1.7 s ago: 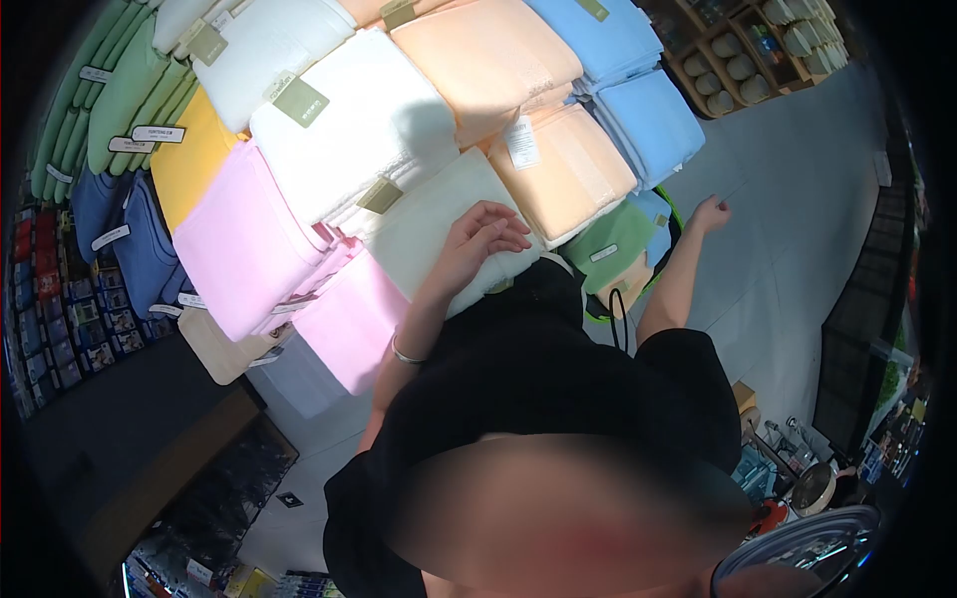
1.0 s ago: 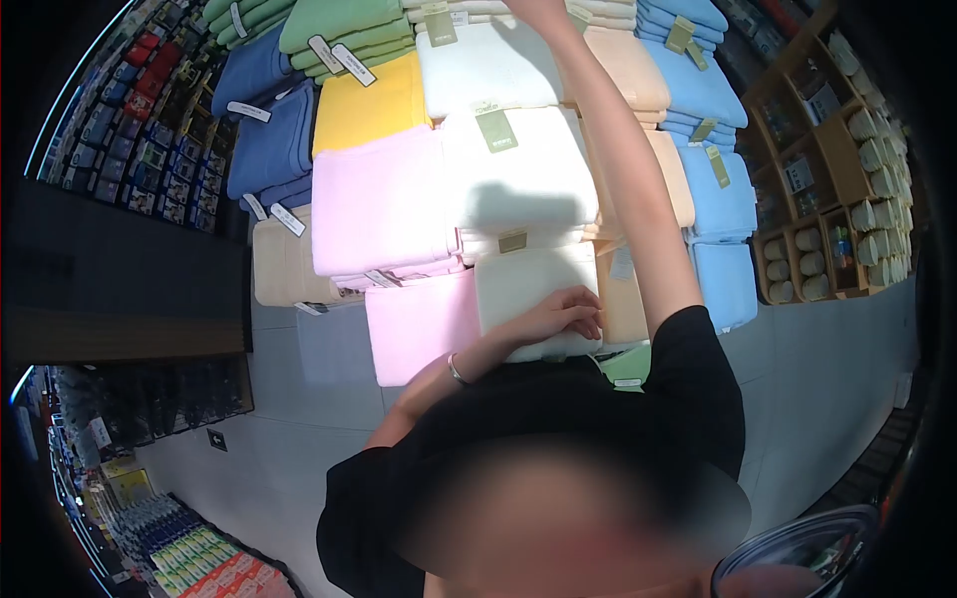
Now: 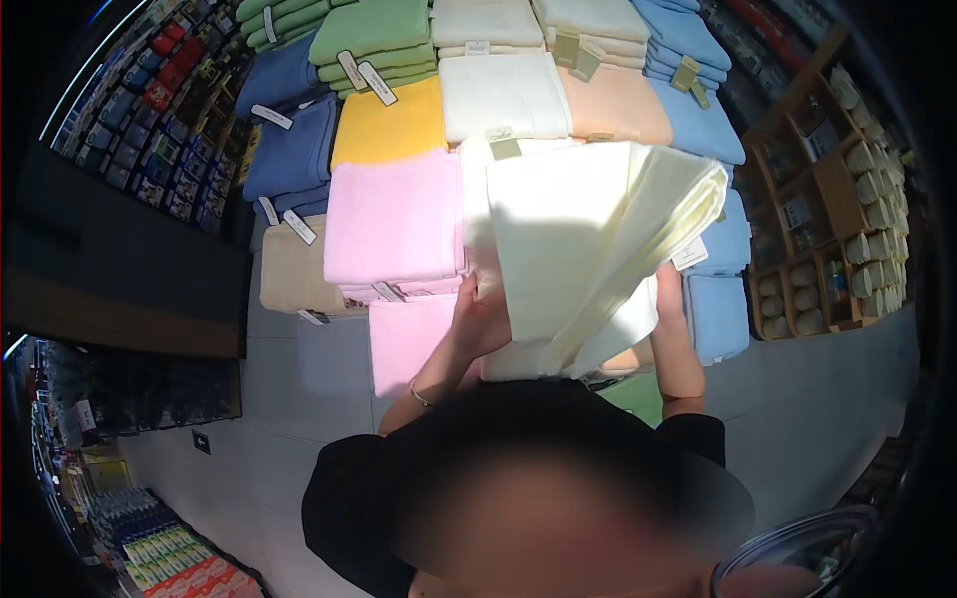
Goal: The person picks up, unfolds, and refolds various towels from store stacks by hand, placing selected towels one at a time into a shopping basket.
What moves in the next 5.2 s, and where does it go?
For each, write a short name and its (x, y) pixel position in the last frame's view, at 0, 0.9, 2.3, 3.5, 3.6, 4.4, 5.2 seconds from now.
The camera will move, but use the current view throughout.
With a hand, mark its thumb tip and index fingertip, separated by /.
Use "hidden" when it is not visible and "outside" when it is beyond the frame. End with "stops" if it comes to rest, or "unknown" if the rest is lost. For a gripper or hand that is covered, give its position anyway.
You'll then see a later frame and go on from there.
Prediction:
cream white towel: (586, 251) (569, 270) (520, 211) (575, 230) (585, 263) (499, 247) (492, 200)
left hand: (477, 268)/(545, 267) (547, 381)/(531, 296) (396, 241)/(398, 230) (473, 312)/(435, 310) (426, 309)/(381, 313) (362, 113)/(336, 118) (431, 159)/(393, 135)
right hand: (646, 240)/(622, 214) (553, 391)/(531, 329) (659, 211)/(650, 194) (697, 277)/(709, 247) (748, 289)/(766, 266) (645, 126)/(655, 112) (548, 143)/(554, 108)

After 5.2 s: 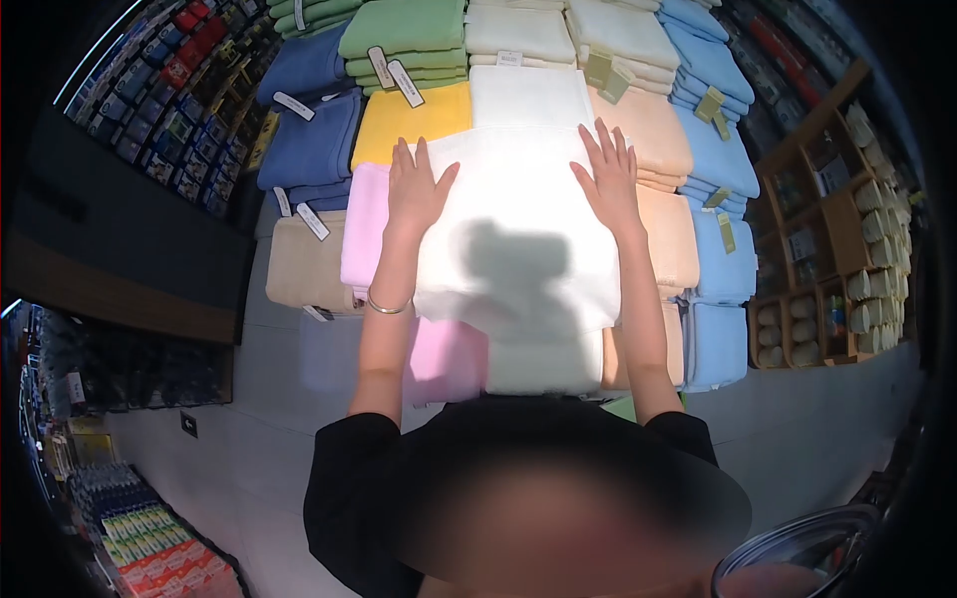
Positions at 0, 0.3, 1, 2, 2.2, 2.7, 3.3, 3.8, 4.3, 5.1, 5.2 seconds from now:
cream white towel: (517, 217) (518, 223) (514, 222) (518, 242) (518, 242) (520, 237) (513, 249) (519, 238) (504, 257) (556, 311) (586, 379)
left hand: (457, 167)/(420, 139) (442, 218)/(414, 186) (430, 306)/(421, 302) (396, 321)/(403, 325) (379, 321)/(393, 329) (407, 323)/(413, 319) (414, 356)/(415, 345) (430, 337)/(432, 325) (418, 346)/(416, 345) (389, 376)/(381, 367) (379, 392)/(364, 377)
right hand: (575, 163)/(584, 129) (590, 210)/(590, 181) (623, 271)/(641, 253) (633, 295)/(627, 289) (641, 293)/(634, 285) (639, 295)/(631, 288) (627, 309)/(627, 290) (639, 292)/(642, 287) (423, 176)/(424, 154) (761, 236)/(760, 202) (806, 386)/(823, 332)

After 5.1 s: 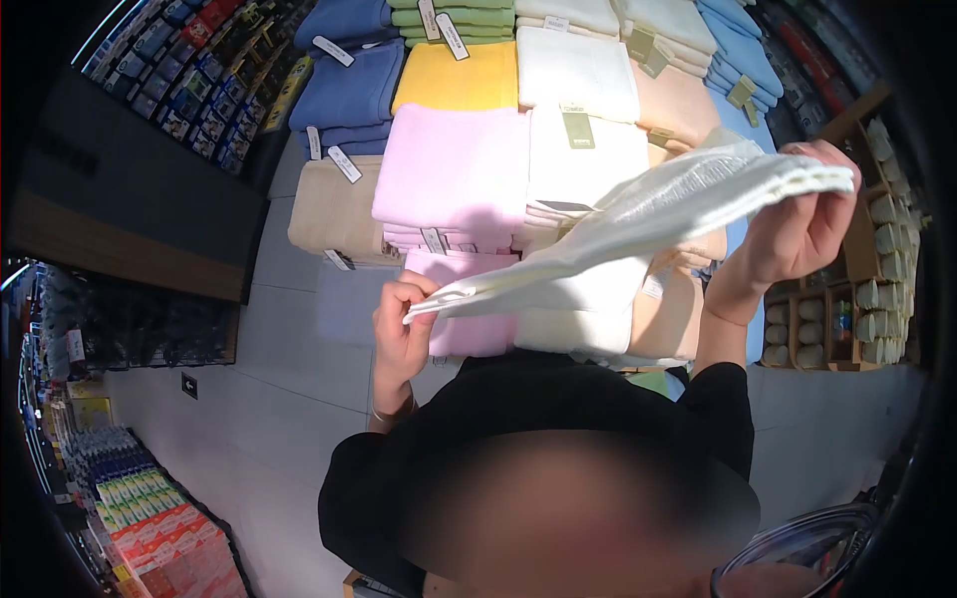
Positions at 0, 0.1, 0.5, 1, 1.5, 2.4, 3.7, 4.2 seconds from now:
cream white towel: (636, 224) (674, 284) (639, 282) (653, 349) (571, 112) (569, 140) (574, 147) (574, 146)
left hand: (434, 305)/(424, 296) (430, 314)/(414, 297) (374, 254)/(374, 238) (390, 338)/(396, 302) outside (454, 177)/(467, 150) (460, 185)/(454, 174) (463, 195)/(453, 180)
right hand: (810, 174)/(807, 146) (851, 314)/(861, 266) (815, 239)/(823, 243) (815, 377)/(829, 352) (707, 18)/(709, 27) (673, 211)/(654, 170) (670, 217)/(670, 203) (668, 229)/(671, 206)

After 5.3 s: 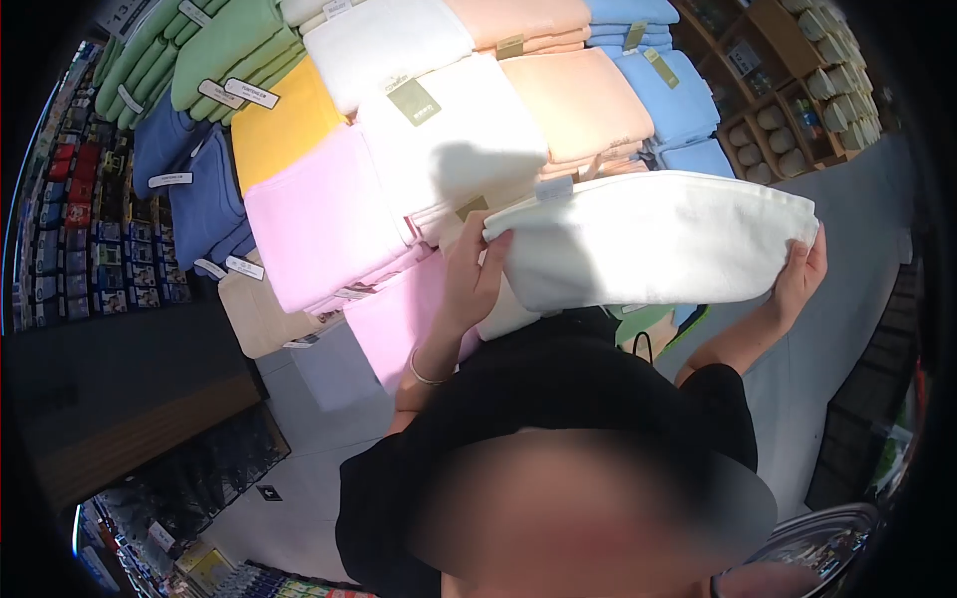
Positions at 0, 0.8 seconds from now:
cream white towel: (650, 239) (708, 313)
left hand: (504, 229)/(507, 219) (577, 251)/(580, 267)
right hand: (803, 236)/(792, 217) (729, 300)/(738, 297)

